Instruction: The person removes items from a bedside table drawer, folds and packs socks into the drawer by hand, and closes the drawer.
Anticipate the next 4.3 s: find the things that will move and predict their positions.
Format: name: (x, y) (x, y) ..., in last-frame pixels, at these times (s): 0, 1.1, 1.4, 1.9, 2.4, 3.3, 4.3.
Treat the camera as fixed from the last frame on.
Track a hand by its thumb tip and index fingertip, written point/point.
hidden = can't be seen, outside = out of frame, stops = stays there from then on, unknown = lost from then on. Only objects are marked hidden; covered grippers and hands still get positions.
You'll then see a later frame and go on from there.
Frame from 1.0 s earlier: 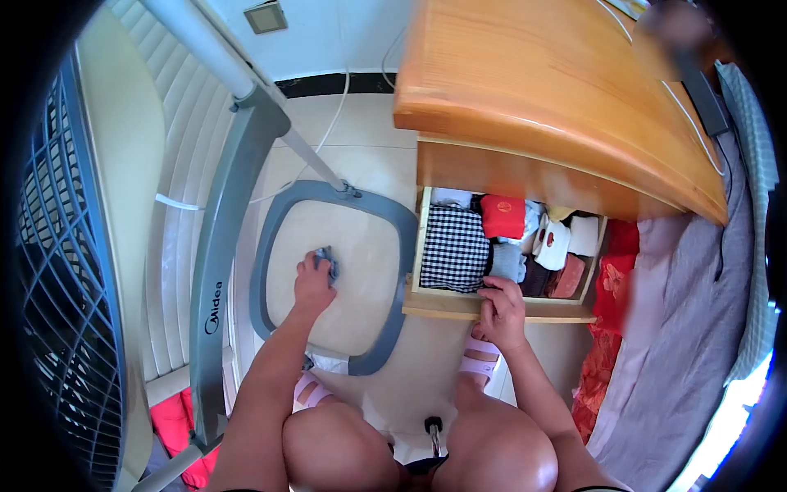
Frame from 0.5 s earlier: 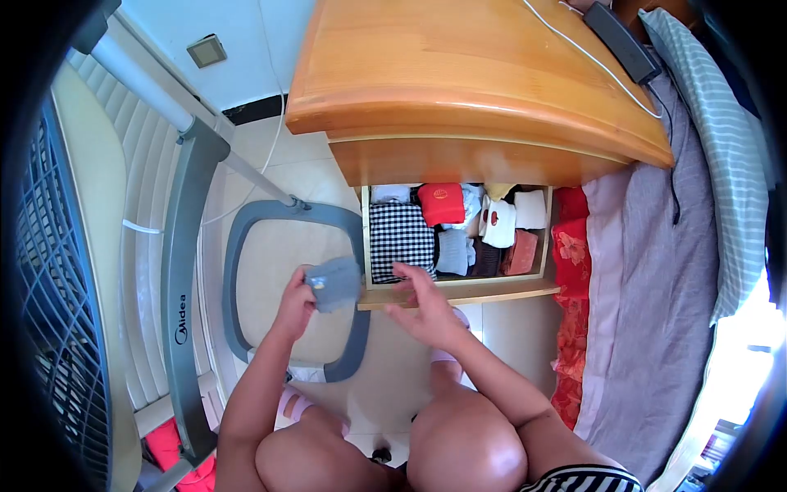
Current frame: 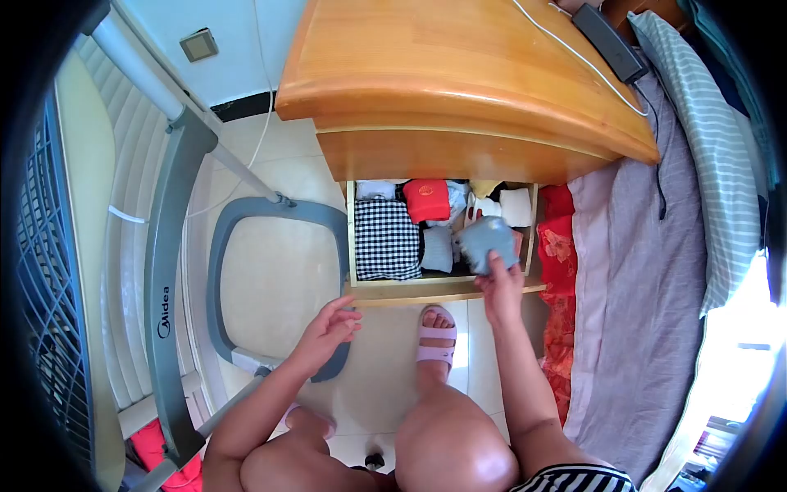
folded gray-blue socks: (487, 244) (516, 196) (514, 193) (515, 195) (515, 195) hidden hidden
wooden bedside table drawer: (443, 244) (443, 244) (443, 244) (443, 244) (445, 242) (450, 203) (445, 186)
left hand: (351, 322)/(351, 300) (349, 319)/(355, 308) (349, 321)/(355, 311) (350, 323)/(353, 313) (347, 305)/(346, 299) (360, 238)/(364, 234) (335, 190)/(339, 178)
right hand: (496, 253)/(497, 248) (517, 216)/(525, 203) (499, 214)/(513, 191) (464, 298)/(455, 299) (476, 286)/(467, 286) (475, 217)/(467, 214) (507, 204)/(514, 182)

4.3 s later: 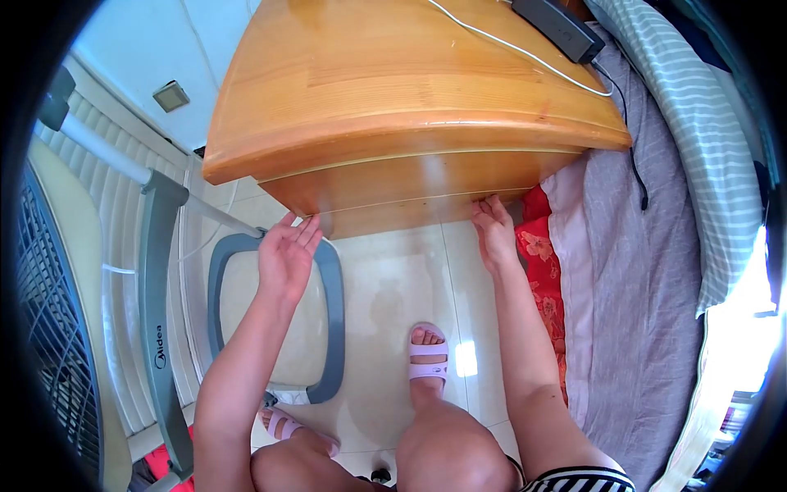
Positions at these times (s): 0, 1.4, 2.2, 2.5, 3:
wooden bedside table drawer: (406, 207) (436, 245) stops
light blue cloth with green trim: hidden hidden hidden outside (395, 471)
left hand: (291, 227)/(297, 214) outside unknown

